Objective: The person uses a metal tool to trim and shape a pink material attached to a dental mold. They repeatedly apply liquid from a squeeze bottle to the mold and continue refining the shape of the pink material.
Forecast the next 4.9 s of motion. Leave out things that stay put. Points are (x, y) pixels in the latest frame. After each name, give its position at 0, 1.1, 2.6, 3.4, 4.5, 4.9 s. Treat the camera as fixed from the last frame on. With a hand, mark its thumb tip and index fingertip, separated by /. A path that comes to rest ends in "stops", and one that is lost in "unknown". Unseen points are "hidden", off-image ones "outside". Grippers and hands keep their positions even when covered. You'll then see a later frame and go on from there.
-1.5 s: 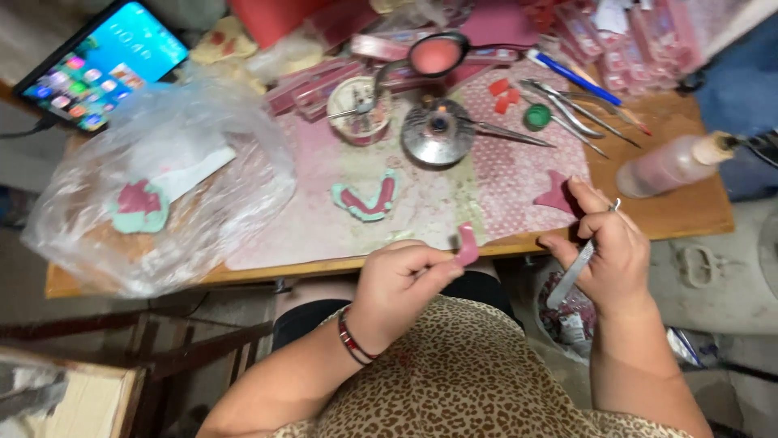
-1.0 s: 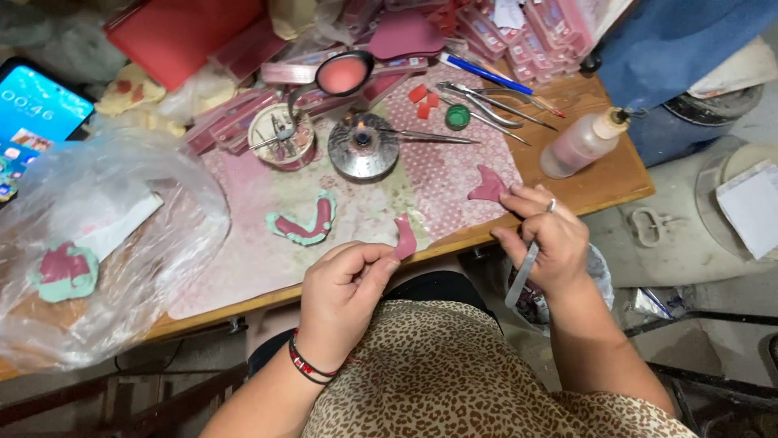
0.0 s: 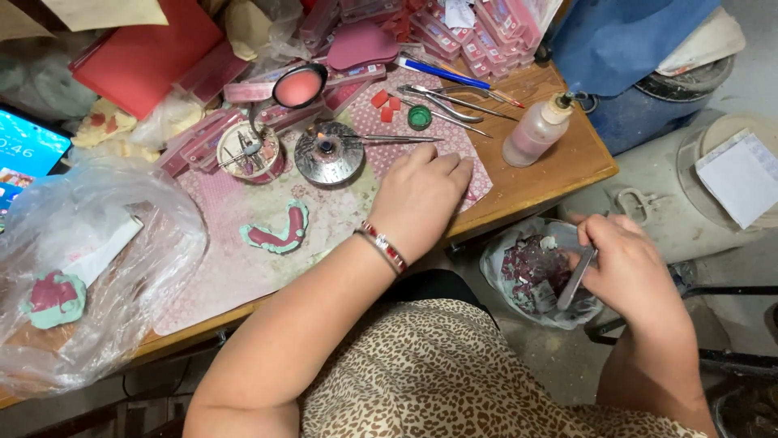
metal scalpel: (579, 275) (444, 208) (475, 190) (465, 188) (509, 195) (479, 200)
triangular pink wax sheet: (468, 195) (317, 150) (316, 133) (333, 148) (415, 192) (411, 195)
left hand: (450, 185)/(463, 167) (307, 165)/(304, 187) (308, 147)/(306, 175) (324, 160)/(331, 187) (409, 202)/(397, 222) (421, 222)/(411, 205)
right hand: (572, 262)/(590, 249) (394, 180)/(425, 186) (446, 156)/(424, 152) (424, 161)/(442, 164) (477, 171)/(476, 166) (446, 191)/(463, 190)

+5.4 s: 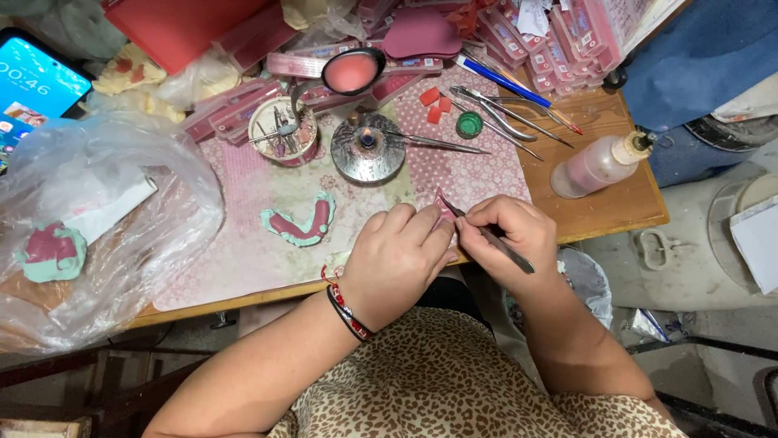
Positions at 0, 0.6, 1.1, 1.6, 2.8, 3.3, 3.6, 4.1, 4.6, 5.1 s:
metal scalpel: (489, 235) (481, 242) (487, 248) (498, 258) (569, 245) (478, 185) (495, 205) stops
triangular pink wax sheet: (445, 212) (442, 214) (444, 212) (447, 212) (449, 229) (416, 260) (436, 273) (457, 277) (446, 262) (445, 269)
left hand: (457, 247)/(448, 223) (456, 253)/(446, 223) (457, 252)/(444, 226) (456, 252)/(445, 227) (454, 269)/(448, 239) (410, 279)/(411, 276) (428, 296)/(430, 301) (450, 269)/(447, 257) (451, 275)/(446, 259) (450, 272)/(451, 265)
right hand: (462, 218)/(472, 225) (455, 221)/(466, 230) (463, 229)/(476, 239) (467, 238)/(485, 249) (536, 240)/(534, 238) (497, 206)/(493, 212) (459, 266)/(448, 250) (470, 254)/(460, 255) (455, 270)/(459, 269) (458, 267)/(458, 269)

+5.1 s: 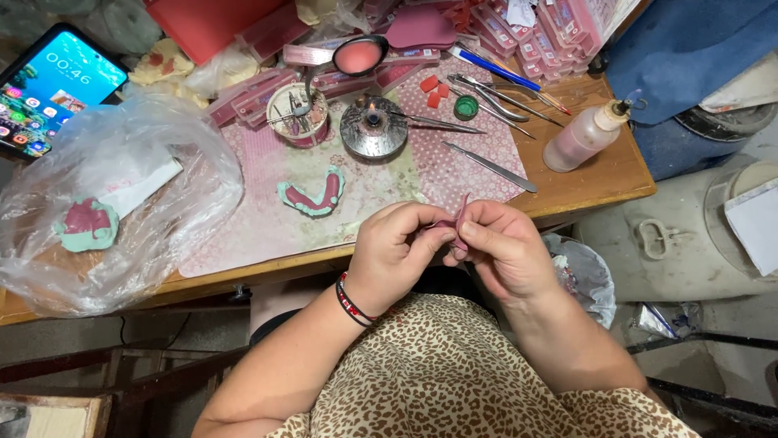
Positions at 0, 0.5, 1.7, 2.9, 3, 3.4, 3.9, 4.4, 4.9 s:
triangular pink wax sheet: (446, 226) (444, 224) (466, 258) hidden hidden hidden hidden hidden hidden
thin pink wax strip: (462, 212) (467, 207) (537, 188) (417, 230) (395, 234) (338, 245) (382, 119) (401, 119) (382, 141)
left hand: (451, 226)/(451, 218) (449, 221)/(450, 213) (467, 253)/(475, 250) (405, 221)/(407, 219) (381, 225)/(384, 225) (326, 237)/(325, 233) (294, 216)/(261, 167) (326, 226)/(290, 165) (364, 123)/(354, 136)
right hand: (458, 226)/(459, 229) (462, 221)/(458, 225) (523, 201)/(516, 211) (431, 253)/(429, 241) (409, 244)/(410, 243) (350, 251)/(357, 248) (398, 124)/(401, 122) (418, 120)/(422, 119) (397, 140)/(400, 152)

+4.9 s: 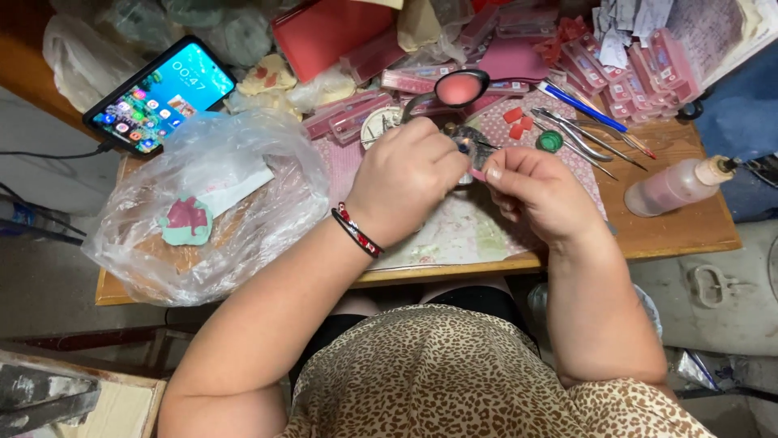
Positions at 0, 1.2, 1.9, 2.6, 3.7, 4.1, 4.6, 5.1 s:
thin pink wax strip: (477, 174) (409, 215) (411, 221) hidden hidden hidden hidden hidden
U-shaped green dental mold with pink wax: (401, 219) (401, 219) (414, 222) (416, 219) stops
left hand: (466, 157)/(452, 167) (404, 204)/(397, 212) (406, 224)/(406, 214) (421, 226)/(405, 221) (428, 240)/(417, 216) (423, 230)/(412, 220) (419, 224)/(415, 224) (416, 225)/(410, 225)
right hand: (489, 173)/(489, 184) (426, 203)/(426, 208) (428, 210)/(429, 217) (435, 221)/(422, 212) (432, 224)/(423, 222) (432, 225)/(423, 221) (434, 223)/(420, 210) (432, 224)/(434, 225)

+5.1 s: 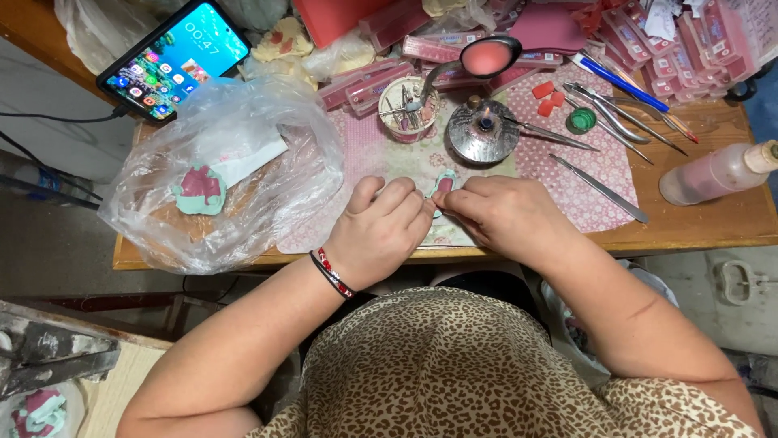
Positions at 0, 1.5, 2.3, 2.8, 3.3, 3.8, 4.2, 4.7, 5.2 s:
U-shaped green dental mold with pink wax: (436, 200) (429, 202) (427, 205) (456, 185) (460, 177) (468, 180) (457, 193) (453, 204) (459, 211)
translucent squeeze bottle with nozzle: (714, 174) (714, 174) (714, 174) (658, 202) (519, 228) (495, 237) (663, 202) (754, 194) (754, 194)
left hand: (432, 207)/(426, 207) (437, 225)/(413, 170) (440, 228)/(401, 172) (472, 212)/(424, 148) (472, 206)/(425, 145) (468, 200)/(433, 157) (473, 223)/(428, 160) (474, 238)/(438, 193) (461, 232)/(452, 227)
right hand: (449, 207)/(451, 208) (446, 207)/(447, 209) (738, 209)/outside (608, 209)/(660, 194) (489, 255)/(524, 194) (468, 267)/(494, 203) (620, 207)/(671, 187) (698, 228)/(759, 222) (466, 230)/(473, 190)

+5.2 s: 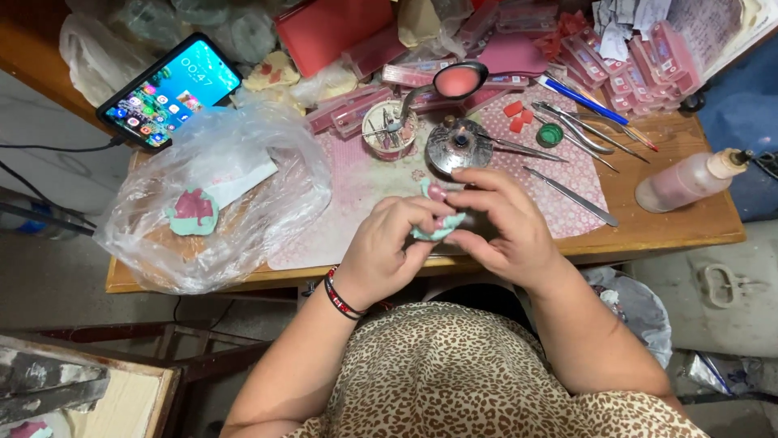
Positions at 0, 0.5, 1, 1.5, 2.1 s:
U-shaped green dental mold with pink wax: (438, 215) (454, 234) (454, 247) (447, 247) (447, 241)
left hand: (441, 236)/(431, 230) (449, 263)/(445, 261) (454, 285)/(444, 286) (447, 278)/(457, 253) (439, 263)/(444, 247)
right hand: (445, 233)/(448, 195) (452, 253)/(462, 209) (458, 268)/(456, 242) (454, 264)/(458, 228) (453, 256)/(453, 235)

